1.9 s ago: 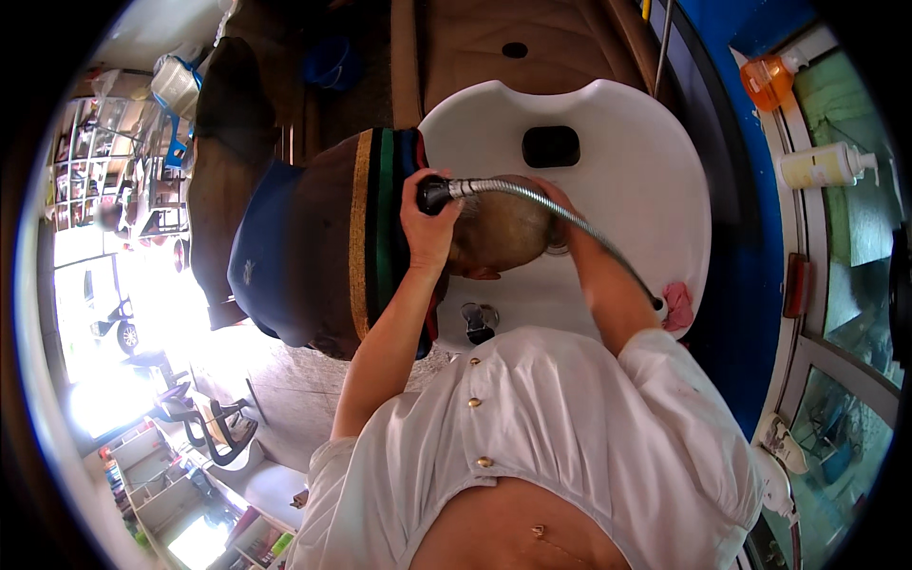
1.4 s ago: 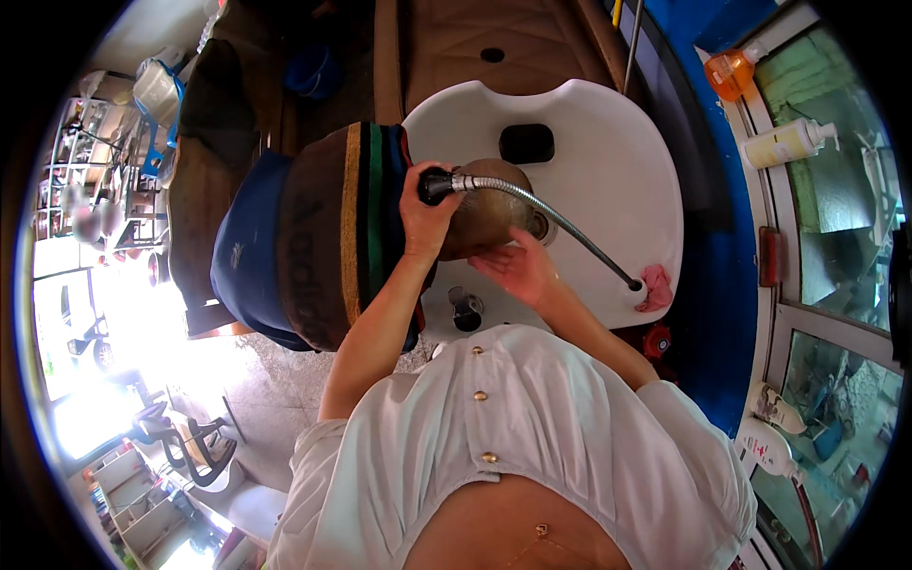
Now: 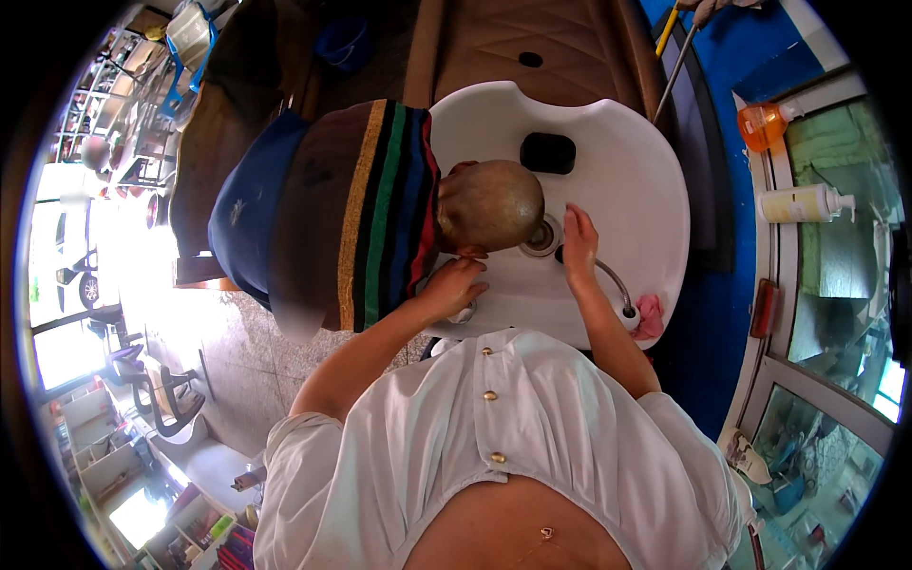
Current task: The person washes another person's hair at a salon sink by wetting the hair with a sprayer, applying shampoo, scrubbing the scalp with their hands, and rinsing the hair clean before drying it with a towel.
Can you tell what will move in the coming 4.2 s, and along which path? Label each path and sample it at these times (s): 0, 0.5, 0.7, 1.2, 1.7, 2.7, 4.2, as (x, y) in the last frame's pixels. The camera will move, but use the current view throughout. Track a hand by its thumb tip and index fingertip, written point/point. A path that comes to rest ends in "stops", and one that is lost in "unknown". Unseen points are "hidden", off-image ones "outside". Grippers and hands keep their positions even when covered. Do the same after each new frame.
brown towel with colored stripes: (356, 214) (356, 214) (356, 214) (356, 214) (356, 214) (356, 214) (470, 223)
left hand: (483, 289)/(480, 277) (492, 232)/(490, 191) (465, 241)/(463, 171) (461, 247)/(458, 184) (472, 162)/(456, 152) (464, 250)/(458, 175) (433, 234)/(445, 223)
right hand: (564, 216)/(562, 211) (467, 169)/(460, 171) (493, 158)/(480, 164) (545, 204)/(518, 200) (530, 229)/(533, 209) (525, 209)/(495, 202) (524, 251)/(537, 221)

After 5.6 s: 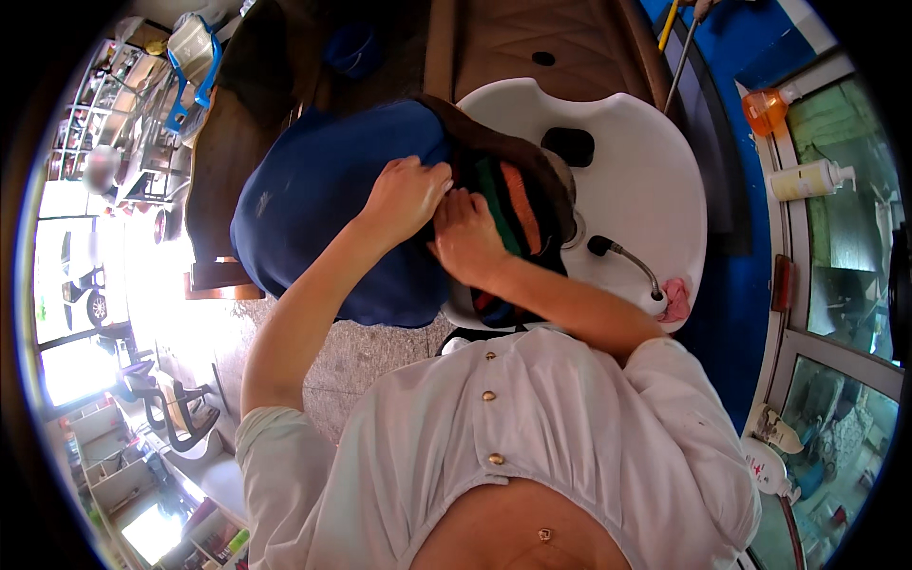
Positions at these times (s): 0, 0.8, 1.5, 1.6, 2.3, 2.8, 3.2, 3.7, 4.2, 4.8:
brown towel with colored stripes: (510, 207) (498, 208) (460, 229) (460, 230) (436, 281) (423, 250) (378, 251) (287, 213) (298, 218) (274, 221)
left hand: (442, 191)/(440, 185) (517, 139)/(514, 121) (489, 156)/(492, 169) (487, 157)/(491, 170) (468, 141)/(476, 147) (303, 165)/(307, 154) (255, 215)/(260, 204) (237, 259)/(234, 249) (236, 244)/(231, 235) (246, 244)/(242, 230)
right hand: (439, 243)/(448, 207) (552, 239)/(552, 234) (532, 225)/(516, 215) (531, 226)/(515, 216) (475, 296)/(486, 268) (398, 257)/(396, 231) (322, 268)/(328, 222) (235, 251)/(221, 230) (256, 263)/(227, 219) (220, 278)/(204, 261)

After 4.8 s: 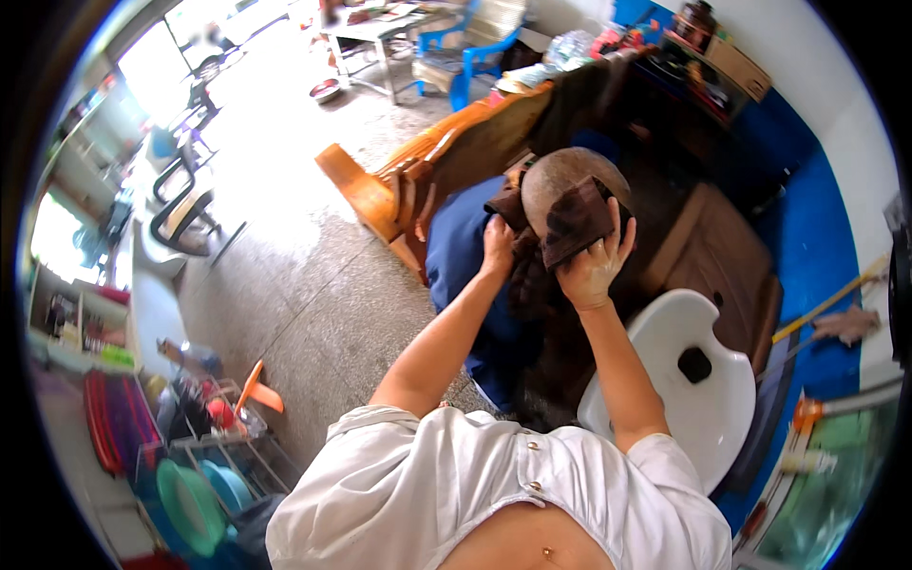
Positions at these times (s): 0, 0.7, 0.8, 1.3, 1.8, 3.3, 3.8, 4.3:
brown towel with colored stripes: (556, 235) (521, 299) (507, 277) (556, 205) (569, 209) (530, 265) (518, 272) (508, 256)
left hand: (512, 217)/(518, 206) (464, 257)/(472, 239) (433, 192)/(433, 176) (583, 139)/(595, 153) (554, 146)/(567, 142) (520, 196)/(520, 157) (520, 241)/(528, 194) (523, 236)/(531, 213)
right hand: (555, 235)/(567, 212) (581, 213)/(622, 197) (574, 203)/(617, 184) (588, 211)/(618, 195) (618, 180)/(617, 179) (648, 224)/(655, 215) (589, 263)/(610, 260) (499, 230)/(523, 217)

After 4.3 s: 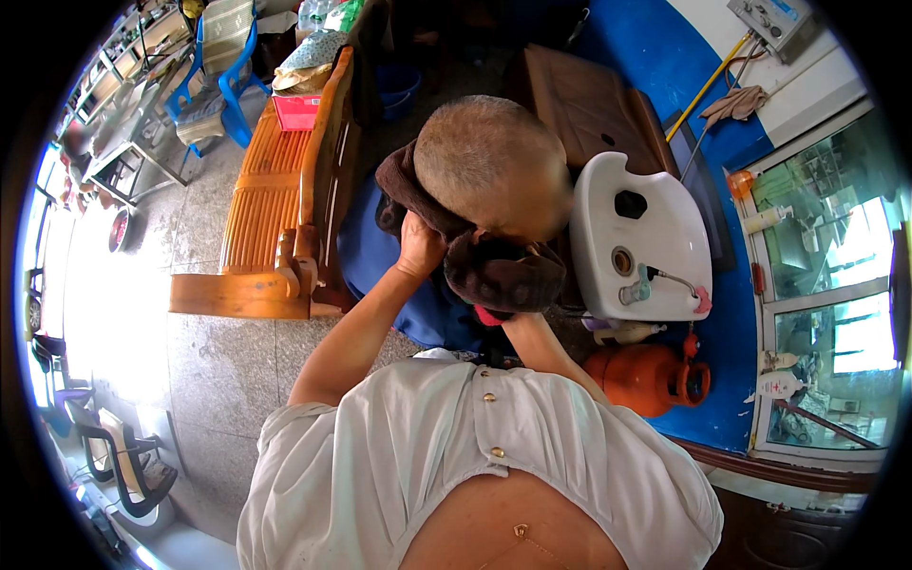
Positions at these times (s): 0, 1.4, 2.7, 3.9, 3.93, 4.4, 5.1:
brown towel with colored stripes: (484, 261) (507, 212) (403, 220) (454, 253) (454, 262) (528, 398) (368, 526)
left hand: (467, 227)/(455, 199) (458, 142)/(473, 142) (463, 244)/(445, 193) (464, 259)/(467, 226) (470, 275)/(474, 243) (507, 421)/(502, 404) (393, 509)/(388, 485)
right hand: (466, 247)/(492, 222) (572, 164)/(562, 159) (559, 176)/(564, 173) (495, 258)/(491, 261) (497, 271)/(493, 272) (522, 385)/(520, 380) (417, 416)/(365, 444)

